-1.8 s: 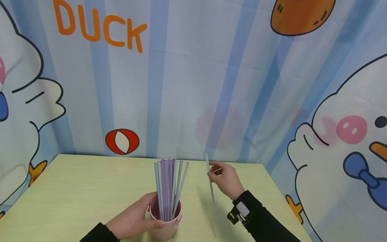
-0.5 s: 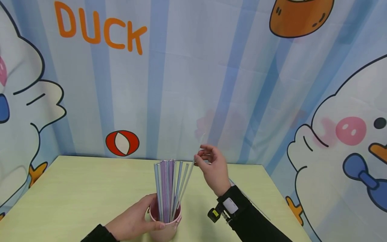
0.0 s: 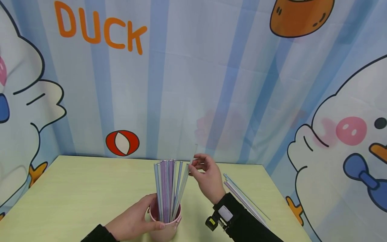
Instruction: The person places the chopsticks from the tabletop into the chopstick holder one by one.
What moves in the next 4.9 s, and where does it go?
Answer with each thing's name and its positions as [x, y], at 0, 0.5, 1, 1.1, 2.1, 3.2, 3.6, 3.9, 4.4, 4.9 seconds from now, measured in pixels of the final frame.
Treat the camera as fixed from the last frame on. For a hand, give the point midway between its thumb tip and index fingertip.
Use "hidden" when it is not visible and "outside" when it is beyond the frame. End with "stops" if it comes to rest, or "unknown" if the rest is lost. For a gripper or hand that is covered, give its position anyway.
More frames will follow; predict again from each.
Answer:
pale green chopstick: [186, 179] [181, 187] [179, 191] [179, 191] [180, 191] hidden hidden hidden hidden hidden
purple chopstick: [246, 204] [246, 204] [246, 204] [246, 204] [246, 204] [233, 191] [232, 191] [232, 191] [228, 197] [220, 201]
right hand: [192, 159] [187, 169] [184, 175] [184, 175] [197, 178] [231, 189] [231, 190] [230, 190] [226, 194] [217, 196]

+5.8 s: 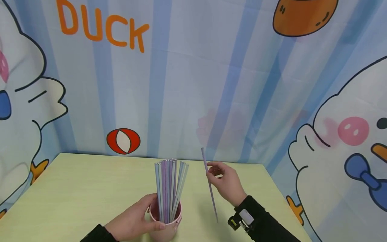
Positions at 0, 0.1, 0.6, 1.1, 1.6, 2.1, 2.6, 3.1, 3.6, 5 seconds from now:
purple chopstick: [210, 185] [207, 180] [198, 166] [188, 174] [184, 182] [181, 191] stops
pale pink chopstick: [248, 202] [248, 202] [248, 202] [248, 202] [248, 202] [248, 202] [248, 202] [248, 202] hidden [235, 190]
right hand: [205, 167] [204, 162] [201, 150] [192, 159] [187, 169] [184, 180] [183, 182] [189, 182] [222, 182] [233, 191]

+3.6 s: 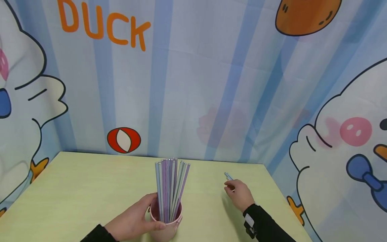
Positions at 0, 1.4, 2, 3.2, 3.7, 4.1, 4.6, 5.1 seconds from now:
pale pink chopstick: hidden [236, 190] [235, 194] [220, 196] [215, 185] [213, 165] [202, 164] [194, 173]
right hand: [222, 182] [234, 191] [232, 191] [216, 189] [211, 170] [212, 155] [208, 149] [197, 159]

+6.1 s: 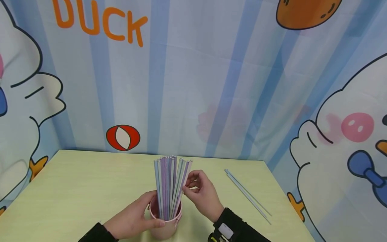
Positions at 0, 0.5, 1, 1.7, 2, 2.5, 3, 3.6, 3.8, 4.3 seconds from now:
pale green chopstick: [249, 199] [249, 199] [249, 199] [249, 199] [249, 199] [237, 186] [236, 187] [233, 193] [229, 193] [221, 194]
right hand: [186, 177] [186, 179] [186, 182] [225, 180] [235, 184] [235, 186] [235, 187] [230, 189] [227, 190] [218, 187]

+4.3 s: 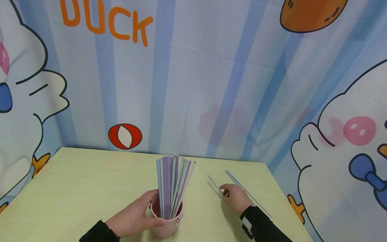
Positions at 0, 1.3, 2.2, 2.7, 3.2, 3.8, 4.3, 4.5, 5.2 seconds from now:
pale green chopstick: [223, 194] [198, 165] [191, 177] [187, 185] [184, 190] stops
light blue chopstick: [246, 192] [246, 192] [246, 192] [246, 192] [246, 192] [246, 192] [246, 192] [246, 192] [240, 185]
right hand: [219, 187] [203, 153] [193, 167] [189, 176] [187, 182] [187, 183] [216, 180] [228, 182] [236, 185]

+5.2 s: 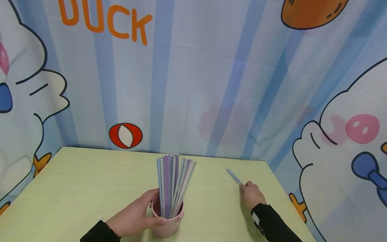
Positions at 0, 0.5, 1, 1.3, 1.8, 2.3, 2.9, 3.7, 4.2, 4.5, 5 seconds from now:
light blue chopstick: [240, 184] [238, 186] [234, 191] [229, 194] [221, 186] [212, 163] [198, 168] [188, 183] [185, 188] stops
right hand: [237, 184] [237, 187] [232, 189] [227, 189] [217, 173] [211, 156] [200, 159] [189, 178] [185, 185] [185, 186] [190, 185]

